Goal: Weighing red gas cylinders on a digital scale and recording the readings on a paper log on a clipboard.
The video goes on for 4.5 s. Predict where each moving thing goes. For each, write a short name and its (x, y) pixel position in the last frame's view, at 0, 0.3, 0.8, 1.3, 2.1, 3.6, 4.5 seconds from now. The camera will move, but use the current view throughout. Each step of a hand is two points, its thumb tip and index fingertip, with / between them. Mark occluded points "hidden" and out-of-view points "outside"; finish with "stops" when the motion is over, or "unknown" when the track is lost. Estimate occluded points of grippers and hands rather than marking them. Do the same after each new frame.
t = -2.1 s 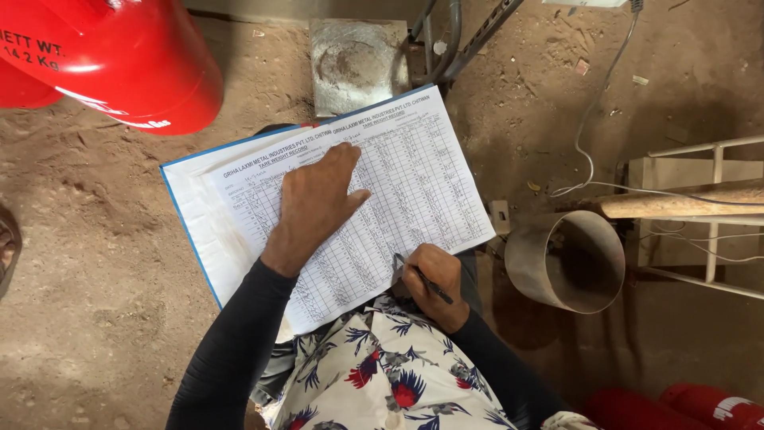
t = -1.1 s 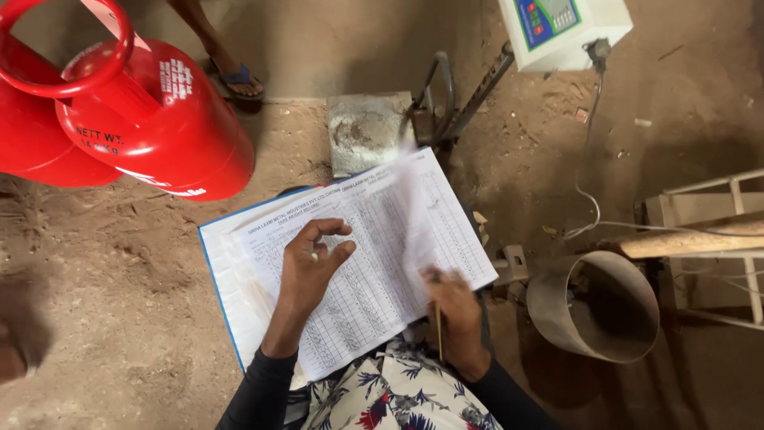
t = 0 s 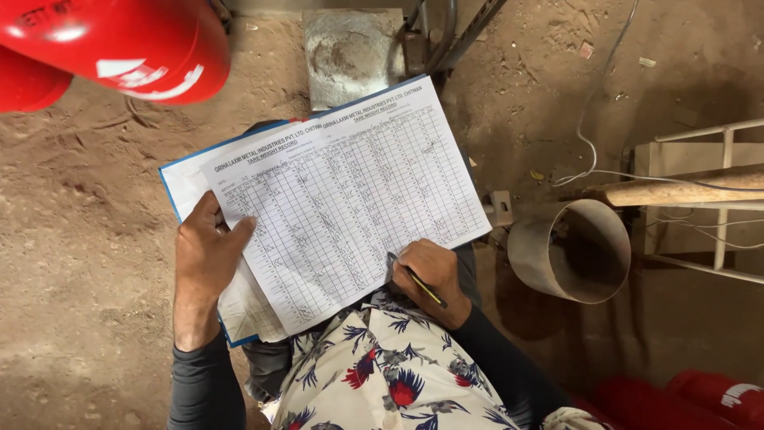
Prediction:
blue-covered paper logbook: (328, 207) (327, 206) (330, 208) (333, 212) (319, 188) (325, 191) (319, 225)
black and yellow pen: (419, 282) (424, 282) (428, 281) (445, 284) (373, 217) (297, 201) (306, 219)
small white chalk piece: hidden hidden hidden hidden hidden outside (324, 216)
left hand: (249, 221)/(243, 198) (250, 220)/(244, 197) (249, 221)/(241, 196) (251, 215)/(212, 176) (348, 217)/(349, 199) (312, 196)/(305, 189) (287, 194)/(325, 179)
right hand: (395, 265)/(405, 266) (398, 264)/(409, 266) (404, 261)/(412, 265) (414, 257)/(417, 265) (376, 234)/(380, 223) outside (335, 212)/(335, 208)

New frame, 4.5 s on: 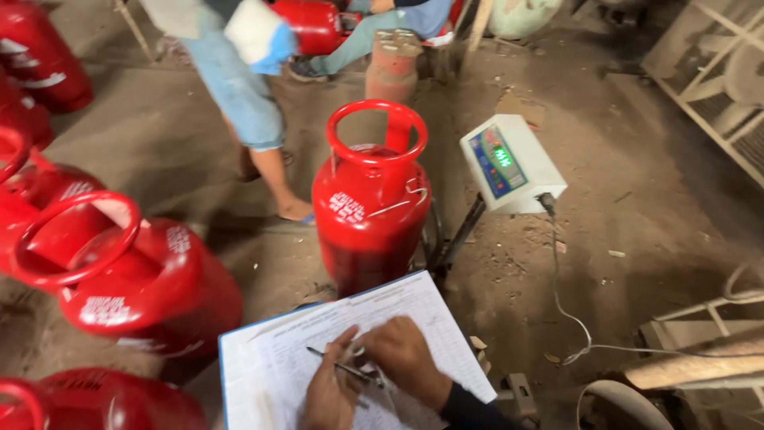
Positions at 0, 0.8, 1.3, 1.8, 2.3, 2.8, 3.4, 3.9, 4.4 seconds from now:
black and yellow pen: (341, 365) (403, 407) (401, 405) (403, 403) (405, 406) outside outside (481, 427) (481, 424)
small white chalk piece: (358, 351) hidden hidden hidden hidden hidden (351, 385) hidden hidden
left hand: (328, 343)/(357, 331) (269, 401)/(254, 386) (273, 405)/(258, 384) (280, 397)/(260, 385) (306, 401)/(296, 402) (326, 366)/(327, 369) (378, 373)/(378, 385) (266, 424)/outside (268, 427)/outside
right hand: (367, 348)/(366, 344) outside/(389, 393) outside/(393, 379) outside/(389, 385) (383, 426)/(389, 384) outside/(409, 395) outside/(496, 385) (460, 403)/(462, 403) (460, 402)/(463, 405)

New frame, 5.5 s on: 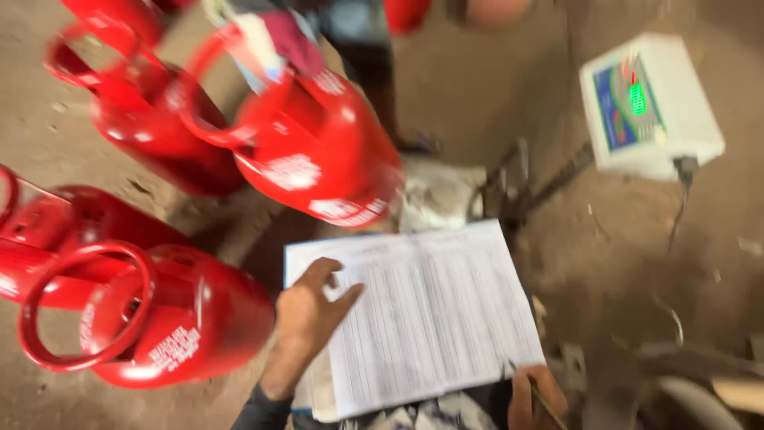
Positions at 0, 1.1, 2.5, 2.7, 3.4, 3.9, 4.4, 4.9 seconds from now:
blue-covered paper logbook: (412, 320) (405, 298) (408, 276) (414, 273) (409, 284) (401, 281) (404, 308) (411, 304)
black and yellow pen: (540, 398) (504, 367) (376, 270) (387, 268) (412, 276) (401, 267) (504, 341) (514, 351)
small white chalk piece: hidden hidden hidden (509, 170) (502, 140) (449, 213) (428, 308) (412, 321)
left hand: (357, 287)/(334, 267) (506, 105)/(473, 90) (399, 264)/(407, 257) (400, 260)/(404, 257) (427, 272)/(427, 274) (419, 267)/(425, 262) (417, 286)/(430, 284) (424, 298)/(431, 296)
right hand: (522, 368)/(521, 374) (506, 360)/(507, 368) (461, 267)/(459, 254) (506, 183)/(505, 167) (501, 145)/(504, 145) (451, 219)/(453, 218) (491, 337)/(501, 341) (489, 349)/(515, 326)

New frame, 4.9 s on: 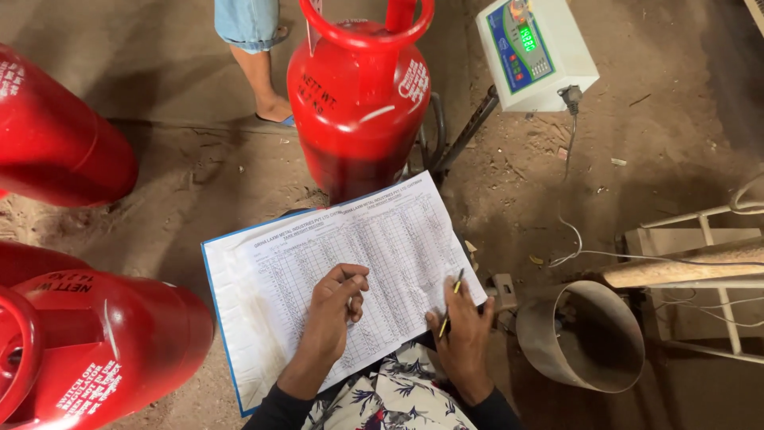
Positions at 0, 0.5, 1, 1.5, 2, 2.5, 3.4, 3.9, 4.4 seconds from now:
black and yellow pen: (451, 305) (407, 347) (411, 314) (414, 322) (414, 323) (416, 322) (388, 305) (334, 285) (306, 284)
small white chalk piece: (350, 303) (297, 300) (245, 296) (240, 298) (238, 297) (238, 300) (346, 276) (400, 264) (393, 262)
left hand: (357, 278)/(364, 274) (282, 281)/(277, 262) (266, 289)/(255, 274) (263, 290)/(253, 276) (261, 291)/(251, 274) (263, 292)/(252, 276) (357, 284)/(355, 269) (349, 278)/(359, 273) (328, 270)/(338, 282)
right hand: (430, 310)/(448, 282) (419, 345)/(393, 329) (395, 303)/(398, 307) (401, 309)/(402, 315) (399, 309)/(403, 315) (402, 309)/(406, 313) (379, 301)/(377, 283) (396, 269)/(396, 264) (391, 261)/(395, 260)

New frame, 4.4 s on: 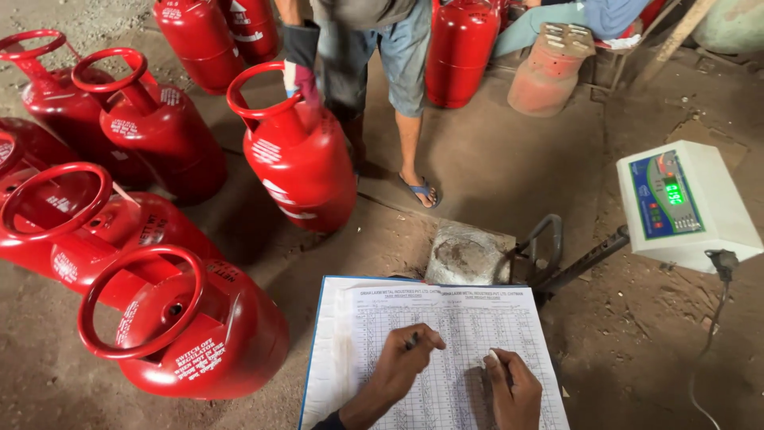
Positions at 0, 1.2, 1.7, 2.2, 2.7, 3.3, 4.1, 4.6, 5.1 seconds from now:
blue-covered paper logbook: (432, 364) (439, 351) (438, 349) (432, 346) (439, 338) (436, 342) (436, 366) (436, 354) (434, 353)
black and yellow pen: (411, 343) (511, 178) (504, 175) (414, 317) (405, 323) (427, 336) (428, 312) (486, 392) (439, 396)
small white chalk piece: (491, 357) (490, 358) (486, 352) (480, 356) (533, 270) (541, 197) (452, 289) (392, 350) hidden
left hand: (434, 338)/(440, 353) (526, 180)/(518, 171) (524, 179)/(523, 162) (436, 309)/(446, 315) (424, 320)/(425, 322) (445, 331)/(448, 333) (440, 314)/(458, 309) (407, 353)/(411, 347) (353, 344)/(346, 324)
right hand: (489, 355)/(492, 356) (491, 356)/(487, 358) (489, 358)/(488, 345) (486, 363)/(484, 347) (532, 278)/(534, 268) (536, 210)/(537, 205) (474, 307)/(476, 301) (473, 392)/(480, 391) (404, 425)/(427, 381)

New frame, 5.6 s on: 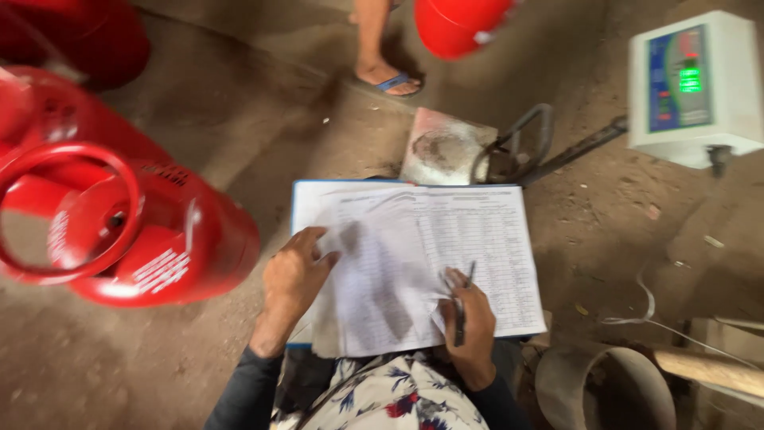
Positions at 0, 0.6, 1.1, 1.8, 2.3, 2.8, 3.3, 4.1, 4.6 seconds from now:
blue-covered paper logbook: (415, 266) (403, 275) (398, 268) (398, 267) (399, 268) (400, 271) (415, 270) (415, 265) (419, 259)
black and yellow pen: (462, 305) (570, 286) (544, 255) (546, 259) (548, 259) (559, 264) (453, 243) (445, 204) (475, 22)
small white chalk piece: hidden hidden hidden hidden hidden hidden (477, 229) (490, 232) (494, 230)
left hand: (336, 256)/(322, 233) (460, 284)/(459, 256) (473, 285)/(473, 250) (473, 285)/(473, 250) (473, 286)/(473, 250) (475, 277)/(470, 250) (472, 231)/(482, 231) (449, 205)/(456, 203) (498, 25)/(479, 17)
right hand: (442, 302)/(445, 293) (578, 280)/(560, 250) (534, 241)/(532, 244) (540, 242)/(535, 250) (541, 243)/(537, 252) (545, 244)/(541, 244) (469, 256)/(476, 237) (491, 234)/(491, 229) (492, 233)/(490, 232)

